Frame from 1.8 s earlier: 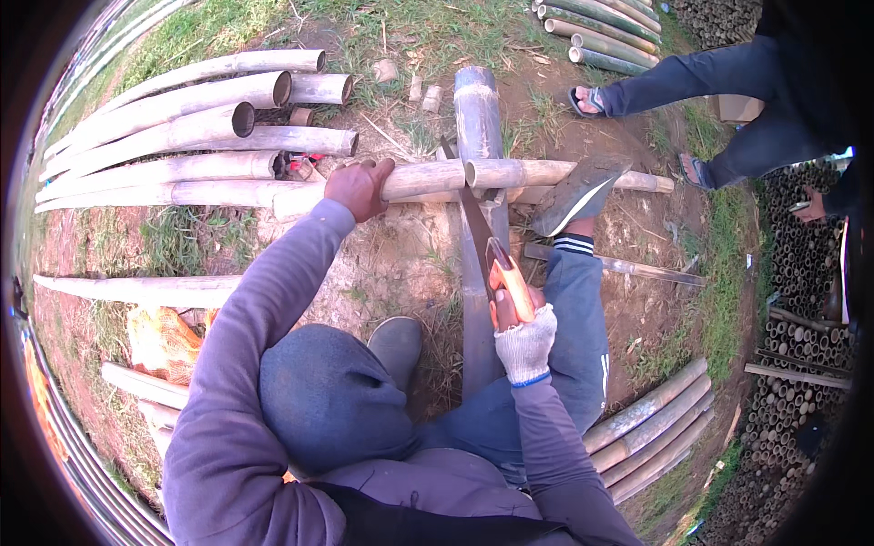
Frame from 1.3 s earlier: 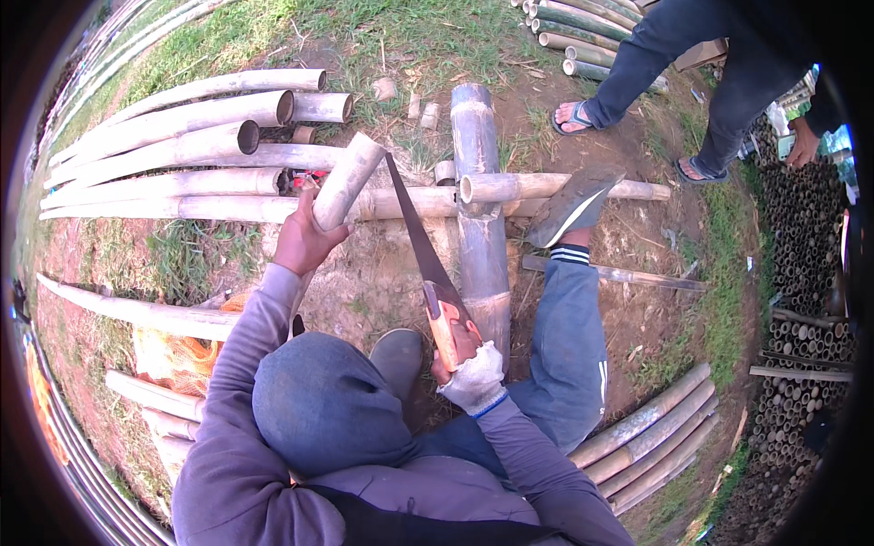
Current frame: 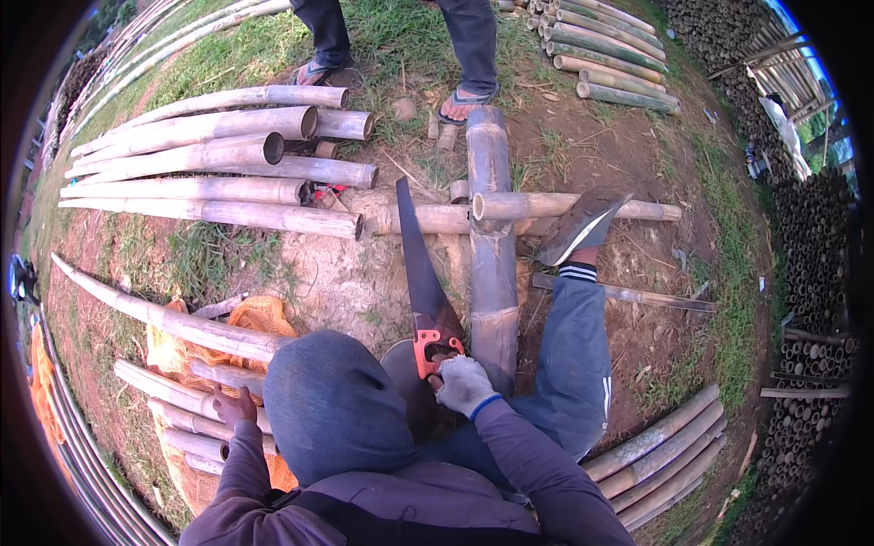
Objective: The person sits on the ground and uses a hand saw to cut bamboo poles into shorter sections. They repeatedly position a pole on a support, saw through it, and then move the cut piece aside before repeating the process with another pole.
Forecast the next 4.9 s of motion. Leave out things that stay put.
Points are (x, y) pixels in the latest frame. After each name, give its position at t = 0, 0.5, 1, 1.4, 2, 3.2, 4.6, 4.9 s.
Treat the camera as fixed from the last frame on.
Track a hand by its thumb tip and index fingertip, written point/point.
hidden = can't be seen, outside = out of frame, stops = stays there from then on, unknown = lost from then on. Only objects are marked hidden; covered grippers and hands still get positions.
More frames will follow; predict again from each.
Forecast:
short bamboo offcut: (235, 378) (215, 383) stops
left hand: (240, 390)/(215, 388) (247, 390)/(284, 335) stops
right hand: (431, 382)/(440, 372) (426, 376)/(438, 364) (426, 375)/(436, 359) stops

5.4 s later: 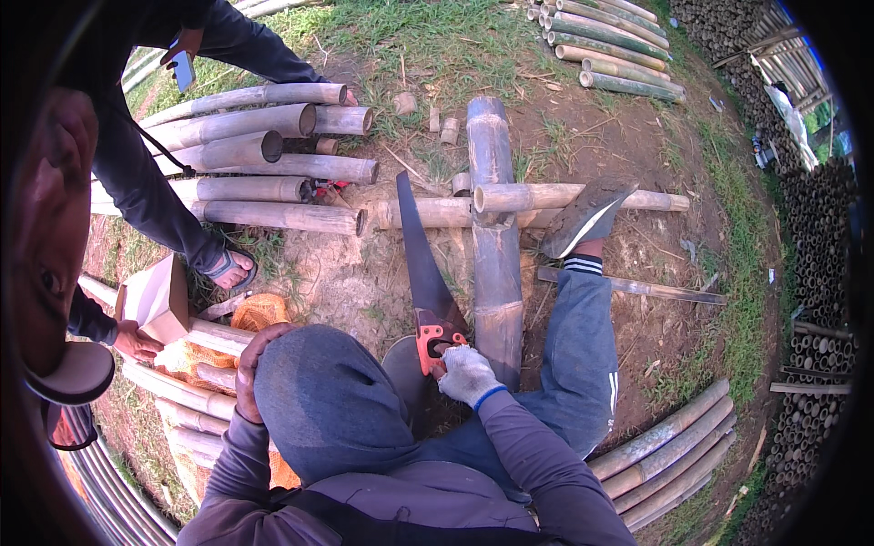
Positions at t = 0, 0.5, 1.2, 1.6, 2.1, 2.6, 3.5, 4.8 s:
medium bamboo section: (580, 197) (580, 197) (580, 197) (580, 197) (580, 197) (580, 196) (699, 342) (651, 524)
right hand: (434, 370)/(440, 351) (434, 370)/(440, 350) (434, 370)/(441, 351) (434, 371)/(441, 352) (444, 342)/(453, 321) (541, 203)/(537, 210) (662, 340)/(645, 335) outside

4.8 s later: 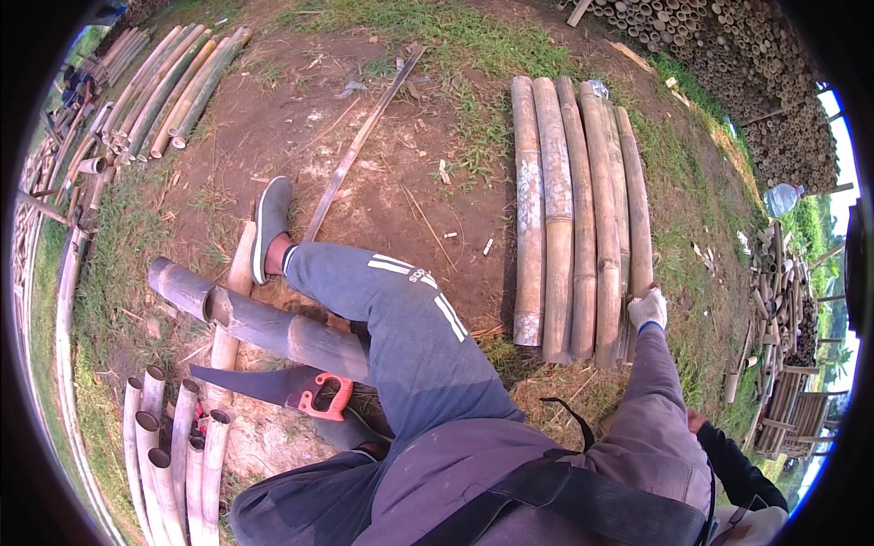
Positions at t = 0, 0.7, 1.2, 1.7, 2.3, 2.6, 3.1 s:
medium bamboo section: (638, 218) (631, 197) (599, 227) stops
right hand: (636, 299)/(650, 289) (615, 226)/(629, 214) (348, 318)/(346, 299) (361, 326)/(355, 312) (375, 334)/(364, 318) (378, 334)/(364, 319) (376, 320)/(365, 306)

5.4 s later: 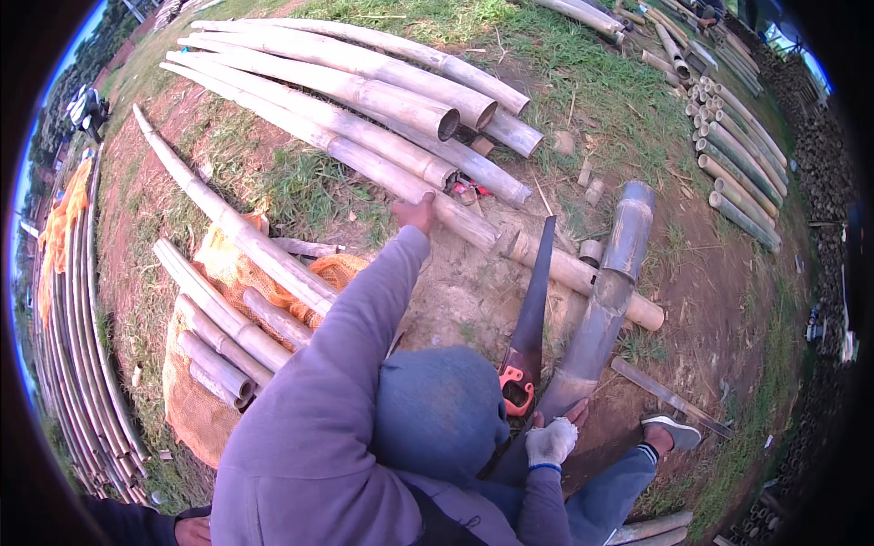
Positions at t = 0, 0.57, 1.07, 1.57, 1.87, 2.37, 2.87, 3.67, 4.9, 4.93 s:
long bamboo pole: (328, 142) (336, 142) (331, 142) (326, 140) (325, 141) (324, 140) (322, 140) (318, 138) (410, 197) (417, 199)
left hand: (418, 190)/(393, 192) (441, 192)/(433, 195) (432, 191)/(430, 195) (430, 192)/(428, 196) (428, 191)/(428, 195) (423, 189)/(426, 191) (420, 189)/(426, 192) (418, 191)/(423, 193) (439, 257)/(452, 209) (431, 246)/(449, 198)
right hand: (537, 416)/(587, 397) (539, 416)/(590, 399) (537, 414)/(587, 397) (534, 416)/(586, 398) (529, 420)/(580, 400) (532, 415)/(584, 398) (530, 414)/(583, 397) (528, 413)/(581, 398) (696, 364)/(685, 362) (704, 366)/(693, 365)

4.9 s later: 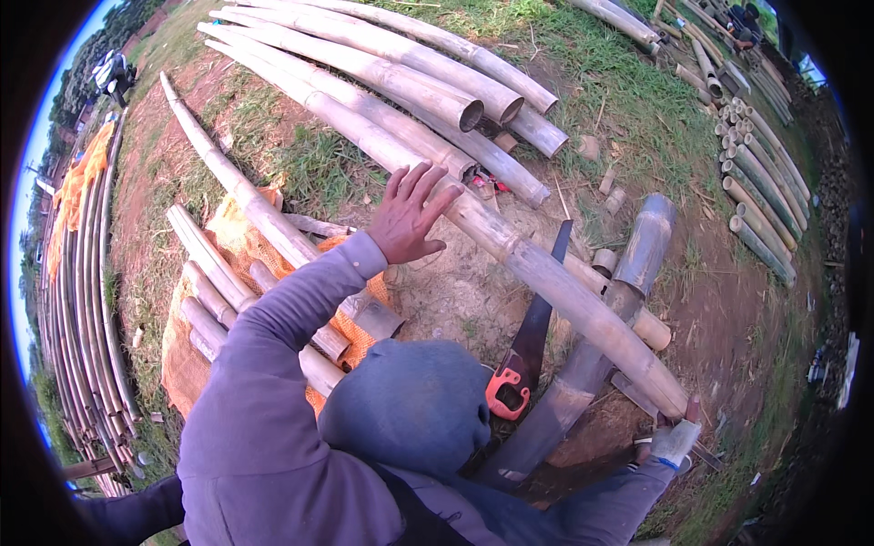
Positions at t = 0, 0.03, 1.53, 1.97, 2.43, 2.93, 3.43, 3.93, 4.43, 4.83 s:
hand saw with orange handle: (530, 339) (530, 339) (626, 454) (656, 404) (646, 399) (661, 382) (684, 395) (674, 481) (629, 435) (611, 430)
long bamboo pole: (430, 184) (438, 187) (540, 214) (583, 247) (607, 260) (611, 266) (628, 277) (610, 247) stops
flat bamboo measuring stick: (639, 397) (639, 397) (639, 397) (639, 397) (639, 397) (639, 397) (639, 397) (677, 431) (760, 292) (648, 287)
left hand: (453, 249)/(472, 201) (447, 237)/(470, 190) (535, 241)/(558, 215) (602, 289)/(630, 262) (662, 319)/(655, 298) (662, 321)/(656, 300) (660, 337)/(667, 315) (621, 382)/(629, 376) (670, 227)/(673, 211) (457, 205)/(469, 187)
right hand: (698, 395)/(688, 390) (706, 399)/(695, 395) (564, 521)/(565, 515) (609, 452)/(612, 447) (596, 449)/(596, 448) (622, 432)/(613, 436) (641, 447)/(632, 447) (627, 490)/(624, 492) (558, 442)/(582, 451) (572, 433)/(571, 441)

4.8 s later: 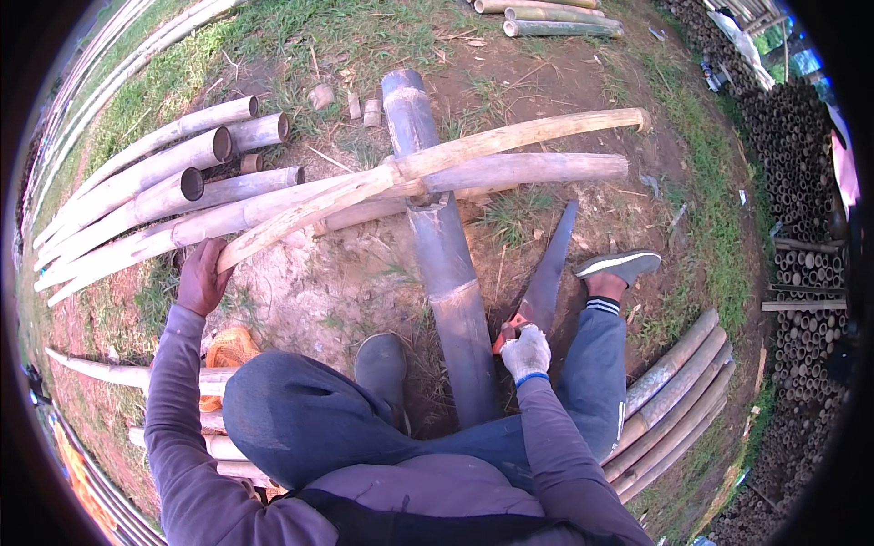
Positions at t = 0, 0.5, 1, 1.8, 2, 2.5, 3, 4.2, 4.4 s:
hand saw with orange handle: (542, 289) (540, 295) (540, 295) (540, 295) (540, 295) (540, 295) (540, 295) (546, 293) (564, 293)
long bamboo pole: (280, 206) (280, 206) (280, 206) (280, 206) (280, 206) (280, 206) (280, 206) (318, 195) (313, 197)
flat bamboo measuring stick: (437, 157) (383, 172) (319, 176) (301, 179) (338, 173) (341, 173) (389, 177) (636, 174) (636, 174)
left hand: (230, 261)/(224, 242) (189, 273)/(180, 246) (150, 258)/(145, 243) (167, 248)/(157, 234) (187, 238)/(177, 222) (238, 210)/(230, 192) (264, 186)/(249, 148) (381, 208)/(385, 162) (405, 189)/(404, 149)
right hand: (511, 321)/(522, 326) (622, 142)/(613, 143) (520, 152)/(522, 156) (537, 158)/(536, 162) (523, 157)/(525, 161) (513, 160)/(518, 160) (629, 206)/(615, 208) (501, 362)/(515, 343) (535, 357)/(550, 352)

